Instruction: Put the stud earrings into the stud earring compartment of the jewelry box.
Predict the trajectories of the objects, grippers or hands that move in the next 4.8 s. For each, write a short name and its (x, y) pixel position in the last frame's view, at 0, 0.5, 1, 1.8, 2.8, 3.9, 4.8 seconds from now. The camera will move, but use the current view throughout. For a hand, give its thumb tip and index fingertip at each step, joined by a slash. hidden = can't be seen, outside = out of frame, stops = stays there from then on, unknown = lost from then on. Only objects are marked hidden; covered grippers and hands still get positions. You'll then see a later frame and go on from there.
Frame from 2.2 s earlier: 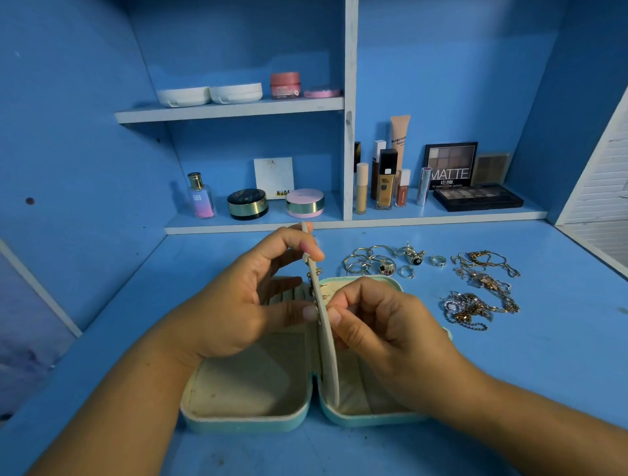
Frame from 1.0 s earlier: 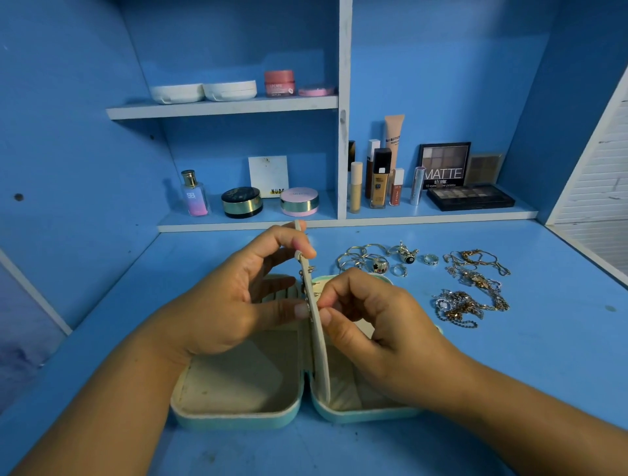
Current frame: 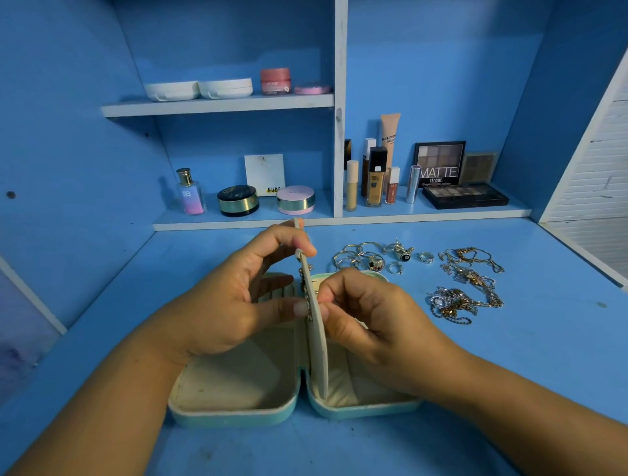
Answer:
mint jewelry box with hinged earring panel: (314, 343) (319, 344) (348, 346) (336, 344) stops
small silver stud earring: hidden hidden hidden hidden hidden (351, 299) (354, 315)
left hand: (317, 309)/(316, 255) (322, 308)/(323, 251) (336, 337)/(328, 257) (335, 332)/(322, 265) (331, 332)/(322, 263) (328, 315)/(325, 263) (336, 318)/(338, 303)
right hand: (314, 309)/(317, 314) (321, 311)/(318, 309) (357, 280)/(360, 239) (412, 250)/(400, 236) (400, 259)/(391, 245) (349, 292)/(345, 291) (350, 311)/(352, 311)

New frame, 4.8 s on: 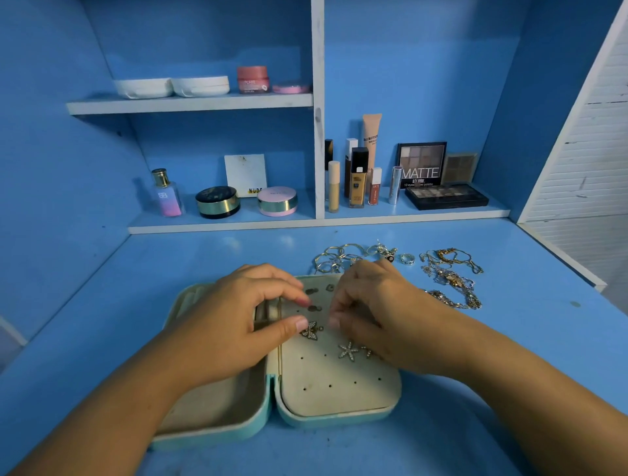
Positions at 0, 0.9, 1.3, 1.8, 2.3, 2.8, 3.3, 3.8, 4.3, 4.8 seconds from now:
mint jewelry box with hinged earring panel: (309, 353) (319, 375) (316, 367) (316, 362) (316, 363) (318, 364) (318, 362) (325, 362) (315, 354) (321, 353)
small silver stud earring: (331, 321) (336, 349) (325, 345) (318, 336) (311, 333) (307, 346) (309, 346) (319, 353) (316, 348) (317, 345)
left hand: (312, 324)/(315, 309) (342, 353)/(344, 336) (327, 350)/(331, 341) (318, 342)/(322, 338) (316, 342)/(308, 341) (314, 353)/(310, 345) (318, 348)/(314, 343) (329, 345)/(322, 350) (321, 342)/(328, 297) (324, 339)/(344, 275)
right hand: (326, 317)/(329, 316) (342, 286)/(344, 266) (343, 292)/(348, 269) (345, 288)/(348, 266) (344, 289)/(348, 267) (345, 285)/(348, 264) (349, 283)/(348, 267) (349, 278)/(347, 261) (359, 264)/(342, 255) (374, 244)/(345, 249)

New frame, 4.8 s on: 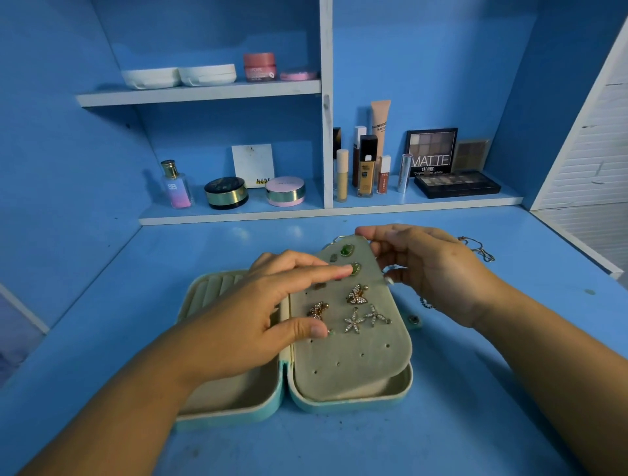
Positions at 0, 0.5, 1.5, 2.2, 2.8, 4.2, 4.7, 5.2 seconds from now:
mint jewelry box with hinged earring panel: (334, 339) (327, 329) (313, 321) (314, 322) (313, 324) (313, 316) stops
silver beaded chain necklace: hidden hidden (443, 296) (443, 296) (443, 296) (443, 296) (434, 287) (440, 246)
left hand: (335, 325)/(356, 262) (326, 323)/(357, 247) (311, 326)/(322, 234) (311, 328)/(320, 234) (310, 329)/(319, 237) (307, 326)/(318, 235) (308, 327)/(314, 235) (311, 330)/(313, 234)
right hand: (385, 232)/(355, 236) (377, 249)/(342, 233) (414, 225)/(403, 213) (440, 243)/(434, 243) (385, 274)/(379, 264) (428, 243)/(428, 242) (429, 276)/(433, 277) (449, 195)/(443, 206)

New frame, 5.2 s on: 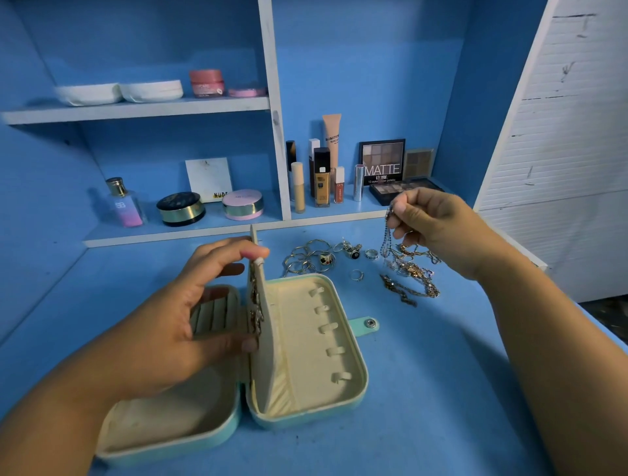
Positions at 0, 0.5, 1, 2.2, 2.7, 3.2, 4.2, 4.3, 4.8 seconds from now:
silver beaded chain necklace: (390, 253) (384, 289) stops
thin gold chain bracelet: (417, 252) (417, 252) (417, 252) (417, 252) (417, 252) (418, 238) (420, 211) (421, 215) (412, 249)
right hand: (394, 205)/(389, 216) (377, 292)/(378, 284) (350, 252)/(348, 238) (334, 260)/(316, 250) (327, 261)/(320, 248) (402, 228)/(387, 218) (430, 197)/(424, 205) (430, 201)/(423, 209) (412, 237)/(409, 242)

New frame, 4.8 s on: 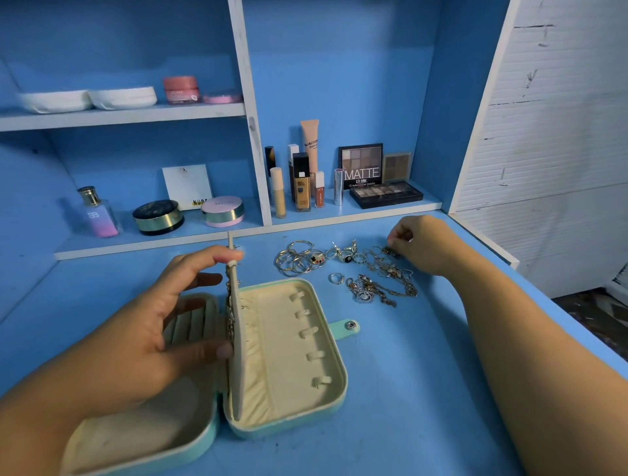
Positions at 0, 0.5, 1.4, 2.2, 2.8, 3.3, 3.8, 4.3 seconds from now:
right hand: (391, 239)/(389, 244) (390, 271)/(389, 265) (376, 257)/(385, 254) (392, 238)/(388, 239) (370, 284)/(372, 287) (406, 274)/(407, 273) (383, 258)/(387, 261) (365, 258)/(372, 261)

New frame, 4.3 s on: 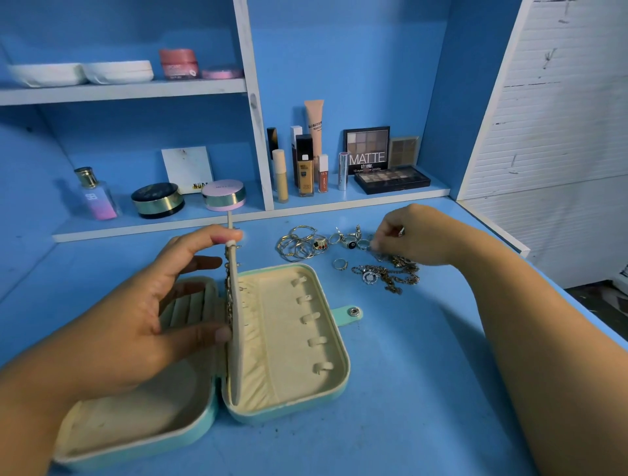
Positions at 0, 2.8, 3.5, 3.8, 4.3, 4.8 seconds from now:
silver beaded chain necklace: (377, 276) (396, 279) (395, 280) (388, 275) stops
silver and gold link chain: (401, 264) (389, 237) (380, 270) stops
left hand: (234, 339)/(237, 235) (225, 340)/(230, 250) (223, 344)/(223, 240) (224, 337)/(224, 239) (222, 342)/(222, 239) (229, 341)/(226, 232)
right hand: (369, 243)/(376, 246) (392, 209)/(394, 213) (378, 259)/(380, 258) (365, 245)/(373, 239) (366, 242)/(371, 242) (348, 232)/(350, 228)

